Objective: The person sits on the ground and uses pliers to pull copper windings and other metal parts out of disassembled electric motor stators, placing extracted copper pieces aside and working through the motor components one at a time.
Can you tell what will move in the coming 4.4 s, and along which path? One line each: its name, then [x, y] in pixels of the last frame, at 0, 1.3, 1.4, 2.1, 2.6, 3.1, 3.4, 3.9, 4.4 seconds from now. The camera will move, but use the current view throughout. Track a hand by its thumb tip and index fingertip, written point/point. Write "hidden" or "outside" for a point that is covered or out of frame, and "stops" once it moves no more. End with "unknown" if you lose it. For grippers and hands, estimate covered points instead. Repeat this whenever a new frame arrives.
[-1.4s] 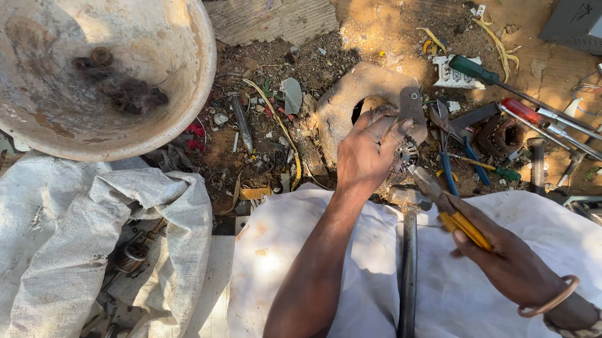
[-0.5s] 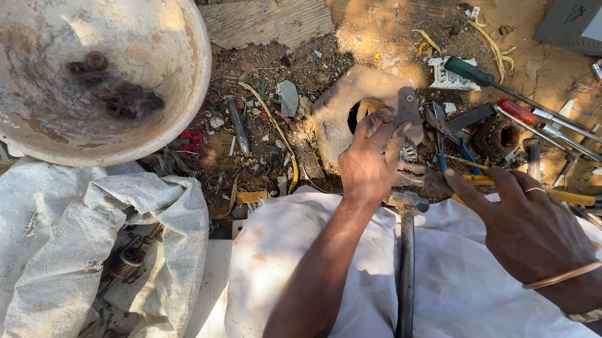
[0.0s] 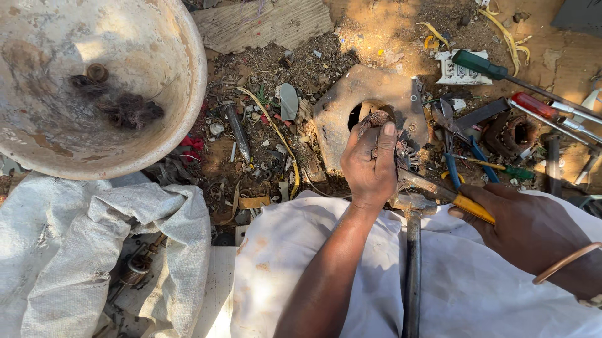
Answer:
yellow-handled pliers: [458, 200] [435, 225] [430, 224] [435, 234] [462, 214] [461, 215] [455, 220] [435, 194] [465, 170]
motor stator with copper windings: [395, 146] [399, 155] [396, 152] [388, 162] [397, 157] [402, 157] [405, 155] [405, 136] [422, 146]
left hand: [390, 126]/[390, 125] [388, 126]/[390, 138] [383, 126]/[384, 139] [372, 118]/[389, 127] [390, 130]/[393, 126] [399, 136]/[399, 133] [401, 136]/[403, 135] [423, 132]/[399, 116] [436, 138]/[411, 120]
right hand: [471, 226]/[464, 191] [430, 226]/[422, 227] [429, 230]/[422, 228] [446, 244]/[419, 229] [464, 240]/[459, 196] [470, 236]/[459, 187] [447, 225]/[449, 235] [449, 197]/[415, 190] [443, 175]/[444, 177]

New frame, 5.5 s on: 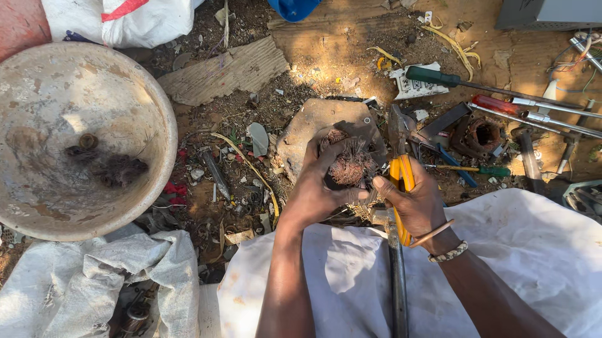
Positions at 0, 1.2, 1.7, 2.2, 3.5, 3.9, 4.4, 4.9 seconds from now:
yellow-handled pliers: [400, 172] [392, 176] [413, 177] [463, 206] [403, 174] [416, 211] [436, 215] [444, 185]
left hand: [369, 198]/[350, 139] [338, 144]/[338, 140] [338, 145]/[338, 142] [341, 149]/[338, 147] [357, 157]/[339, 136] [354, 184]/[331, 144] [356, 173]/[340, 139] [361, 167]/[343, 145]
right hand: [374, 180]/[383, 171] [373, 181]/[380, 178] [395, 202]/[409, 170] [453, 222]/[458, 175] [391, 190]/[394, 174] [411, 219]/[407, 224] [433, 232]/[428, 205] [464, 211]/[432, 167]

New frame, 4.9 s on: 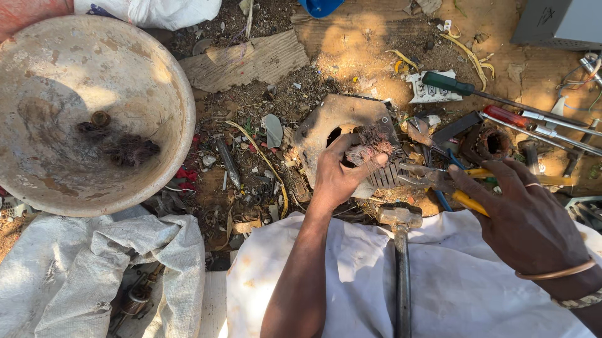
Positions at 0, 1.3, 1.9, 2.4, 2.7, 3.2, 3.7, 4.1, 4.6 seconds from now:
yellow-handled pliers: [463, 185] [448, 203] [449, 220] [456, 212] [458, 205] [445, 202] [413, 223] [404, 215] [429, 196]
motor stator with copper windings: [381, 163] [383, 176] [413, 169] [391, 186] [385, 185] [382, 187] [376, 173] [379, 156] [385, 174]
left hand: [384, 161]/[365, 140] [405, 162]/[387, 147] [431, 163]/[415, 148] [413, 170]/[393, 158] [403, 163]/[381, 151] [393, 160]/[374, 157] [350, 143]/[349, 161] [369, 133]/[360, 143] [400, 172]/[361, 143]
right hand: [481, 212]/[453, 167] [441, 212]/[456, 223] [441, 220]/[434, 233] [473, 230]/[447, 191] [487, 225]/[455, 186] [463, 224]/[448, 199] [413, 222]/[396, 230] [414, 211]/[383, 215] [406, 210]/[419, 195]

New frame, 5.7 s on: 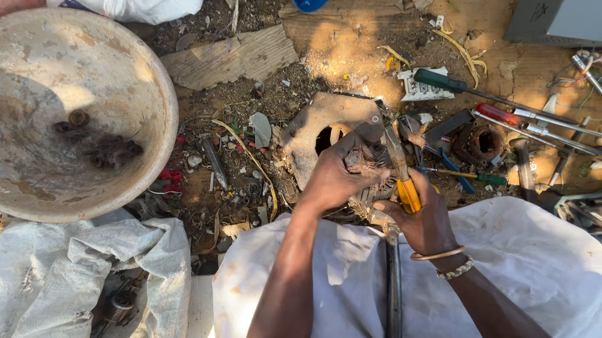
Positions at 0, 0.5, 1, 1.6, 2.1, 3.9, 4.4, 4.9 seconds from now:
yellow-handled pliers: [405, 186] [400, 185] [413, 187] [443, 237] [451, 200] hidden [416, 210] [441, 207]
left hand: [392, 174]/[375, 129] [373, 166]/[366, 158] [373, 154]/[360, 145] [372, 175]/[362, 143] [378, 170]/[363, 142] [350, 170]/[335, 157] [371, 150]/[361, 137] [386, 195]/[359, 142]
right hand: [374, 207]/[398, 172] [373, 208]/[395, 172] [397, 198]/[398, 187] [455, 248]/[436, 223] [475, 225]/[445, 185] unknown

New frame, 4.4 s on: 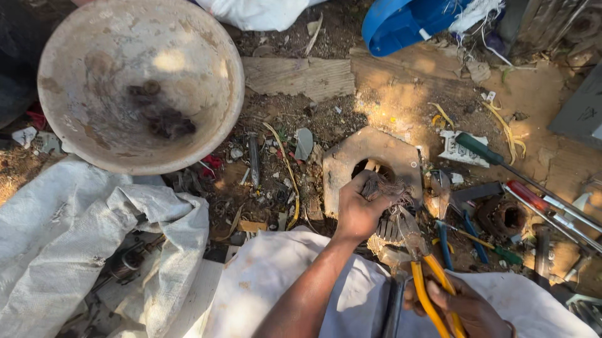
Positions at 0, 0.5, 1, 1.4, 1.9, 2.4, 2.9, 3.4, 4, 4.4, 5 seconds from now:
yellow-handled pliers: [423, 265] [452, 267] [443, 291] [441, 309] [473, 291] [474, 256] [467, 257] [445, 269] [403, 263] [416, 291] [410, 306]
motor stator with copper windings: [390, 214] [391, 216] [408, 217] [410, 219] [403, 220] [399, 220] [396, 224] [389, 222] [390, 193] [372, 194] [362, 186]
left hand: [398, 193]/[391, 180] [405, 238]/[389, 183] [404, 241]/[403, 188] [419, 242]/[405, 184] [405, 217]/[401, 186] [407, 215]/[400, 193] [407, 222]/[402, 198] [390, 209]/[387, 186] [377, 173]/[371, 162] [350, 167]/[344, 156] [366, 189]/[351, 152]
right hand: [429, 277]/[412, 271] [483, 279]/[442, 280] [451, 314]/[433, 293] outside/[431, 304] [475, 321]/[473, 278] [509, 303]/[464, 248] [499, 281]/[461, 233] [435, 277]/[446, 295] [412, 268]/[397, 270] [423, 290]/[412, 288] [340, 203]/[378, 161]

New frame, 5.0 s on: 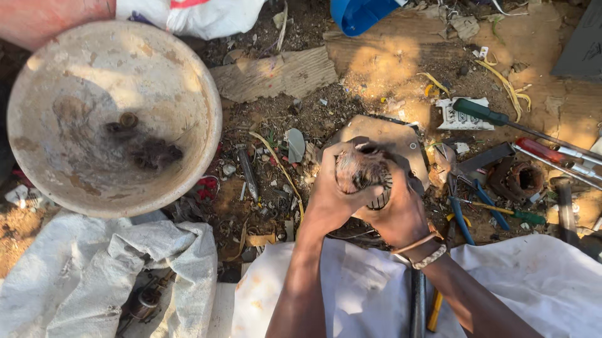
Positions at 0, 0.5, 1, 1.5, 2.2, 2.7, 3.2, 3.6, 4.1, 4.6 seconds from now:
motor stator with copper windings: [371, 183] [365, 182] [359, 187] [353, 189] [396, 217] [495, 252] [561, 269] [541, 259] [503, 261] [496, 245]
left hand: [375, 186]/[351, 151] [354, 160]/[334, 143] [339, 166]/[325, 147] [333, 170]/[336, 155] [367, 182]/[369, 176] [506, 270]/[477, 186] [581, 268]/[567, 192] [582, 246]/[537, 191] [521, 213]/[495, 207] [492, 208]/[474, 198]
right hand: [351, 205]/[381, 153] [349, 202]/[382, 159] [345, 204]/[375, 164] [341, 205]/[370, 165] [401, 233]/[391, 209] [533, 249]/[472, 235] [589, 264]/[514, 251] [549, 258]/[494, 229] [499, 283]/[465, 237] [471, 273]/[478, 215]

